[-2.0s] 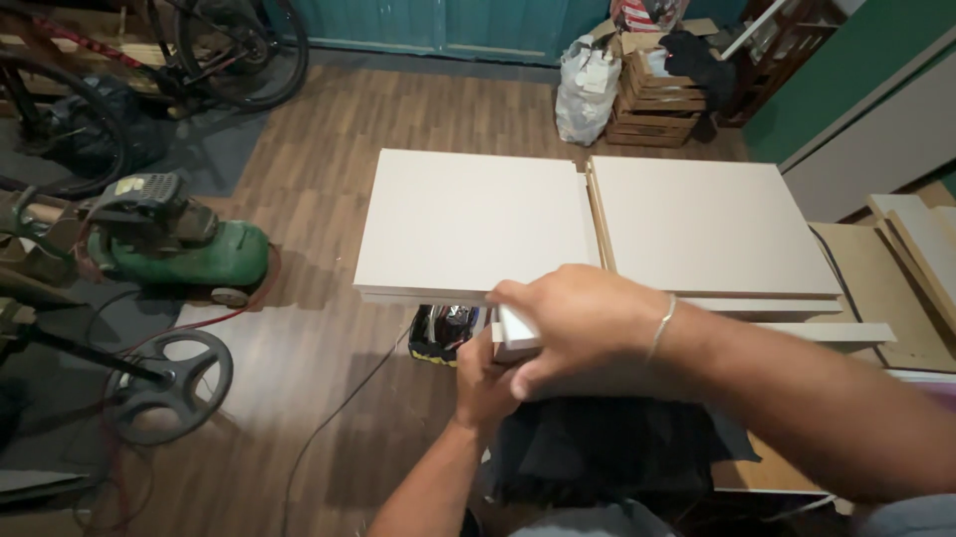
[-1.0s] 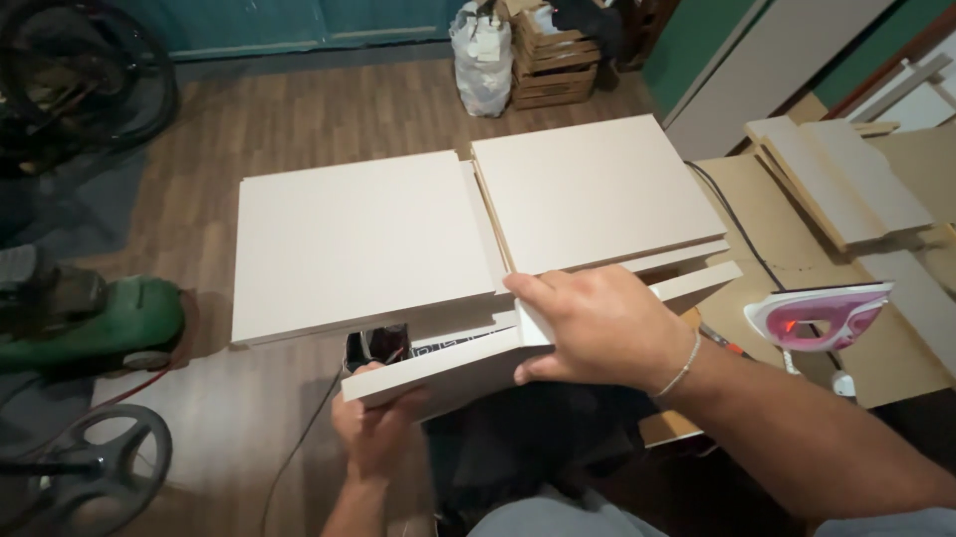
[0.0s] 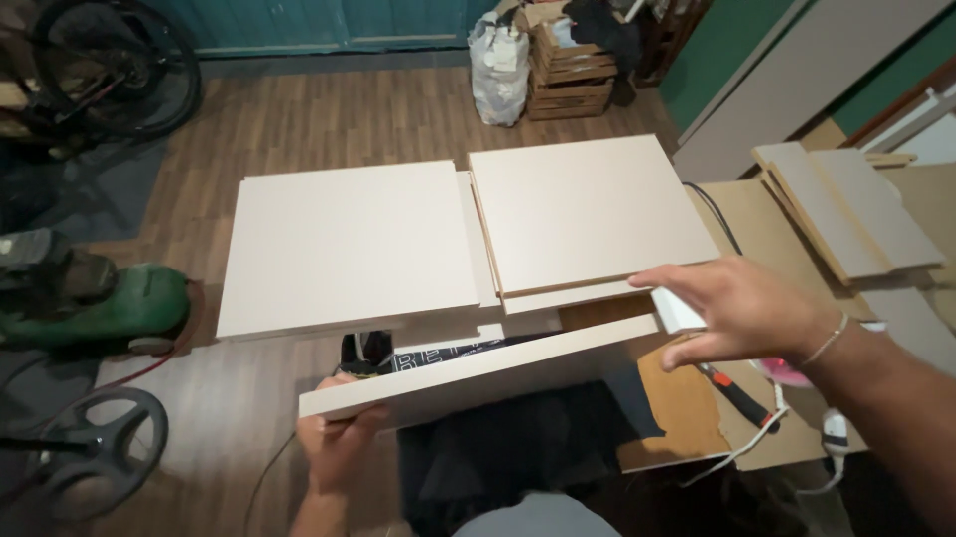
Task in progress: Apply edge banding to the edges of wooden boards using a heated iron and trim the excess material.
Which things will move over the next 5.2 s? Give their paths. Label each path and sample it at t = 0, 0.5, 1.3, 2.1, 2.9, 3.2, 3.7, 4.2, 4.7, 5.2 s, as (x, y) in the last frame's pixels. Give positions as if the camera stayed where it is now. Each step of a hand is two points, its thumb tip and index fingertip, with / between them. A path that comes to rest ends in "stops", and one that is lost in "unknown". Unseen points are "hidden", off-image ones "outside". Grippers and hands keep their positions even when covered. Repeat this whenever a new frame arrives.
pale laminated wooden board: (500, 379) (485, 375) (544, 360) (545, 364) (558, 352) (531, 369) (499, 375) stops
small white rectangular block: (699, 307) (645, 309) (349, 391) (391, 361) (412, 352) (499, 332) (610, 317) (684, 300) (683, 310) (681, 329)
left hand: (386, 405)/(364, 397) (393, 394)/(370, 384) (398, 397)/(370, 403) (401, 387)/(369, 389) (407, 390)/(379, 382) (407, 392)/(380, 378) (396, 397)/(366, 386) (395, 387)/(382, 379) (399, 383)/(384, 367) (407, 397)/(380, 381)
right hand: (661, 370)/(632, 282) (604, 379)/(587, 283) (320, 463)/(316, 372) (369, 416)/(341, 344) (370, 399)/(387, 340) (462, 379)/(464, 311) (568, 366)/(575, 295) (639, 355)/(649, 273) (630, 274)/(645, 294) (636, 288)/(671, 326)

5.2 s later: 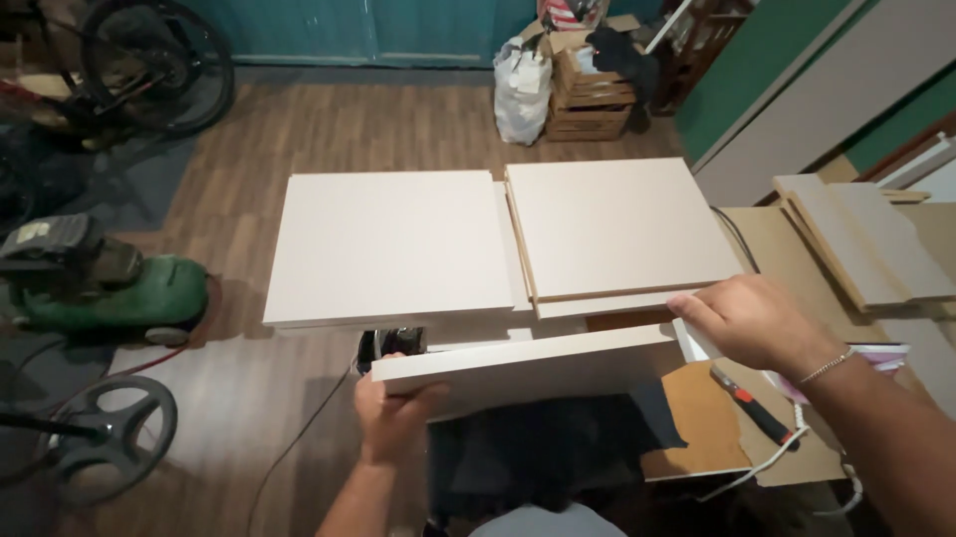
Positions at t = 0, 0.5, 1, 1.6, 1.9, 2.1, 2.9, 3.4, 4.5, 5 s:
pale laminated wooden board: (530, 371) (552, 379) (581, 359) (577, 366) (583, 364) (579, 360) (576, 362) (530, 378) (530, 380) (577, 376)
small white rectangular block: (714, 337) (610, 351) (475, 357) (442, 346) (439, 342) (445, 330) (481, 348) (605, 336) (719, 330) (528, 339)
right hand: (673, 297)/(703, 336) (540, 316)/(584, 349) (375, 345)/(451, 363) (346, 323)/(413, 339) (343, 314)/(411, 335) (326, 326)/(392, 330) (365, 323)/(421, 351) (566, 279)/(615, 338) (686, 287)/(745, 324) (460, 305)/(506, 335)

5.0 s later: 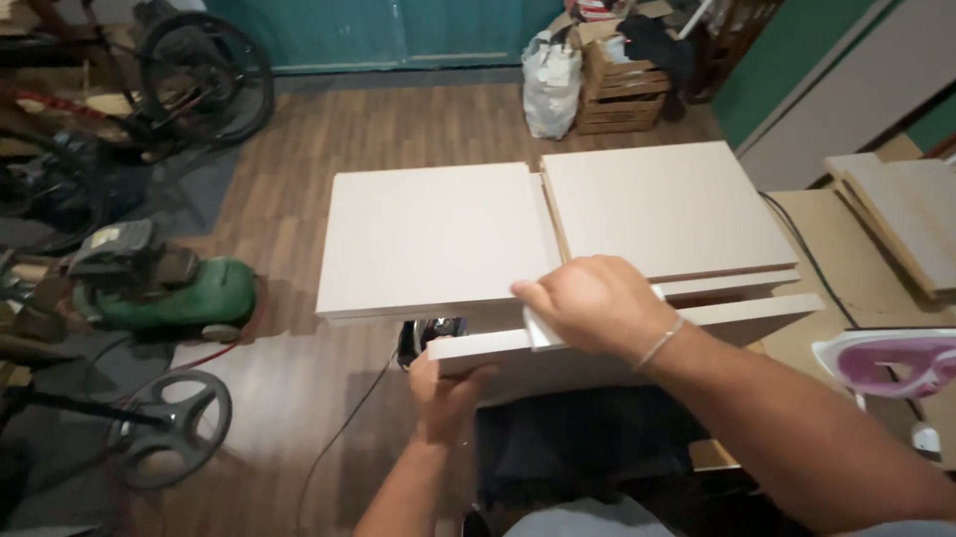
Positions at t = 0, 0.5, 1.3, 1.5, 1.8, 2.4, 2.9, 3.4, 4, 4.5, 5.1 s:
pale laminated wooden board: (627, 355) (621, 333) (588, 344) (594, 348) (617, 347) (626, 351) (622, 356) (615, 359) (619, 351) (632, 363) (613, 369)
small white rectangular block: (575, 321) (474, 330) (852, 252) (816, 326) (757, 400) stops
dark grey rag: (553, 447) (553, 447) (553, 447) (553, 447) (553, 447) (562, 450) (742, 388) (618, 381) (470, 376) (578, 533) (699, 387)
left hand: (495, 365)/(470, 357) (484, 368)/(472, 379) (471, 362)/(455, 351) (480, 355)/(450, 332) (449, 349)/(447, 331) (463, 321)/(458, 339) (472, 330)/(468, 342) (509, 354)/(483, 349) (497, 366)/(482, 348) (503, 364)/(488, 352) (483, 386)/(465, 378)
right hand: (514, 283)/(558, 314) (404, 296)/(452, 316) (836, 213)/(832, 259) (821, 283)/(803, 323) (726, 370)/(740, 389) (619, 436)/(640, 447) (827, 288)/(811, 305) (573, 289)/(599, 299) (322, 413)/(333, 416) (660, 524)/(666, 519) (691, 385)/(730, 356)

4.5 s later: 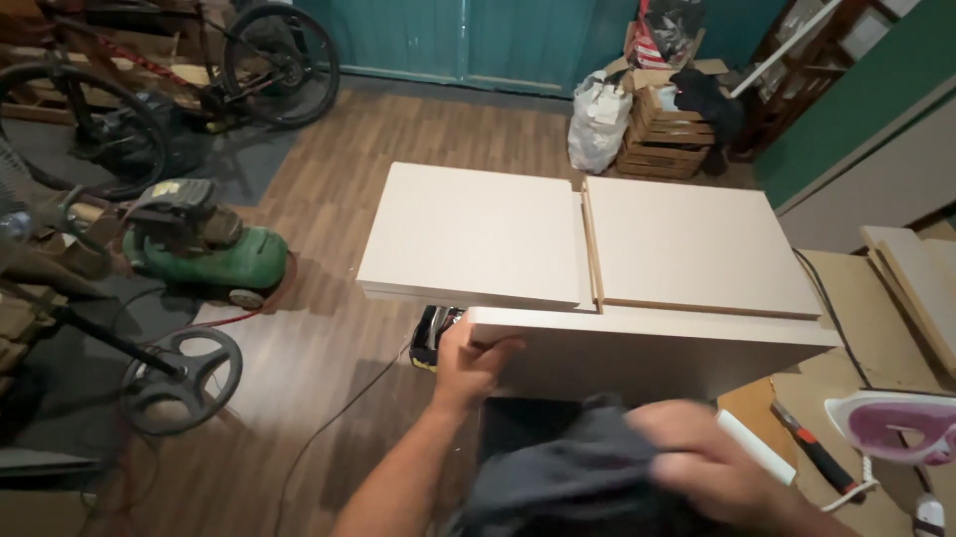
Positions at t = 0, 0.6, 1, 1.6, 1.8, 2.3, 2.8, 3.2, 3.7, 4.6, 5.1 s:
pale laminated wooden board: (642, 358) (621, 370) (634, 370) (597, 368) (594, 355) (608, 359) (609, 361) (602, 376) (606, 364) (633, 345) (638, 347)
dark grey rag: (575, 477) (702, 392) (599, 406) (672, 397) (757, 388) (749, 371) (869, 431) (771, 401) (841, 418) (673, 368) (516, 385)
left hand: (523, 341)/(510, 329) (499, 362)/(483, 354) (495, 364)/(481, 354) (492, 348)/(480, 348) (483, 354)/(476, 345) (495, 345)/(482, 348) (495, 355)/(482, 350) (494, 355)/(482, 364) (489, 358)/(478, 352) (520, 339)/(500, 332) (504, 341)/(490, 343)
right hand: (653, 467)/(657, 474) (694, 386)/(735, 366) (624, 401)/(623, 364) (702, 391)/(703, 350) (795, 381)/(803, 342) (774, 373)/(782, 333) (930, 419)/(889, 399) (770, 404)/(788, 359) (861, 412)/(896, 373) (663, 375)/(674, 306) (502, 376)/(496, 308)

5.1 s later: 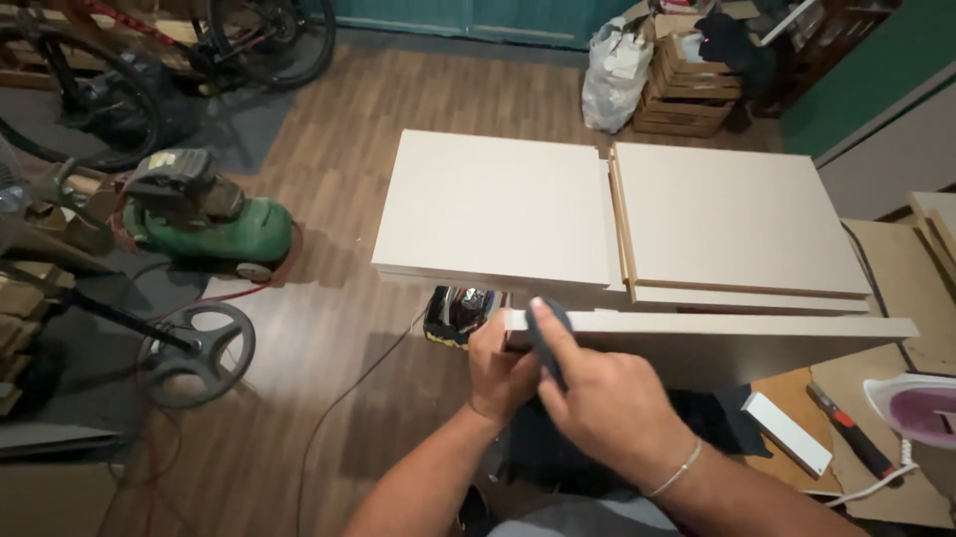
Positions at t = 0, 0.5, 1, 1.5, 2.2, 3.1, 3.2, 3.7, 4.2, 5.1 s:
pale laminated wooden board: (695, 346) (685, 347) (640, 347) (645, 358) (641, 424) (705, 339) (718, 312) (716, 243) (709, 242) (716, 231)
dark grey rag: (560, 388) (547, 378) (788, 396) (825, 420) (804, 416) stops
left hand: (544, 337)/(527, 336) (531, 337)/(530, 335) (538, 340)/(520, 326) (511, 362)/(511, 358) (475, 424)/(475, 391) (589, 319)/(578, 281) (610, 289)/(597, 265) (631, 225)/(606, 224) (641, 228)/(612, 227) (654, 237)/(624, 246)
right hand: (544, 377)/(537, 302) (566, 373)/(537, 309) (818, 372)/(835, 302) (883, 372)/(894, 378) (816, 420)/(789, 410) (876, 352)/(859, 362) (880, 322)/(868, 329) (861, 242)/(858, 257) (838, 239)/(841, 252) (843, 251)/(863, 260)

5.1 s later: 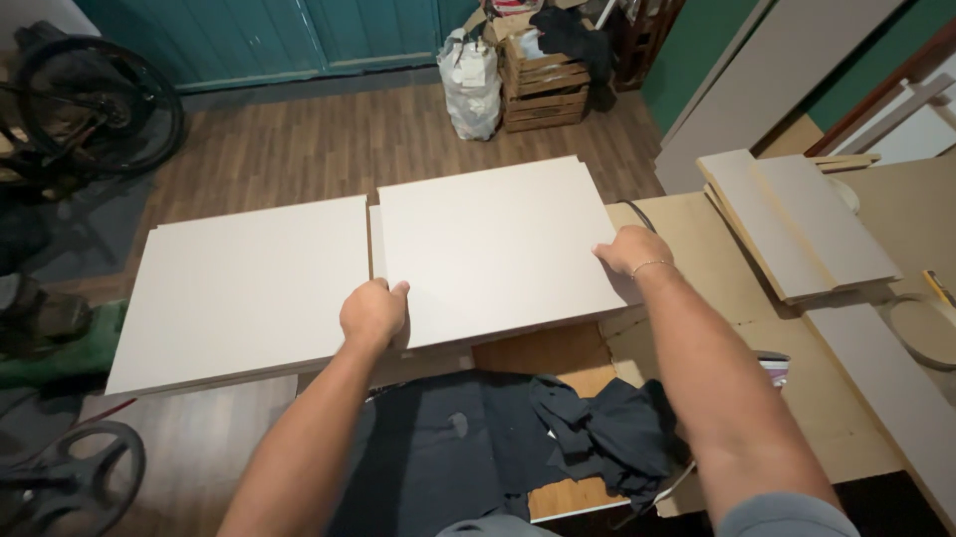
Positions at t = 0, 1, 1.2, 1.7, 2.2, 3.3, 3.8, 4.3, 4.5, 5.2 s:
pale laminated wooden board: (251, 292) (251, 292) (251, 292) (251, 292) (247, 287) (238, 292) (234, 300) (233, 436) (286, 466) (383, 481)
left hand: (405, 285)/(389, 298) (383, 383)/(376, 378) (367, 440)/(331, 404) (263, 417)/(259, 404) (149, 330)/(146, 329) (143, 325)/(148, 336) (124, 336)/(129, 334) (115, 499)/(115, 481) outside/(159, 533) outside
right hand: (593, 252)/(623, 252) (551, 278)/(565, 268) (451, 423)/(446, 396) (429, 429)/(431, 382) (298, 338)/(333, 297) (325, 327)/(351, 319) (329, 329)/(351, 334) (378, 466)/(395, 468) (434, 501)/(448, 497) (503, 496)/(524, 508)

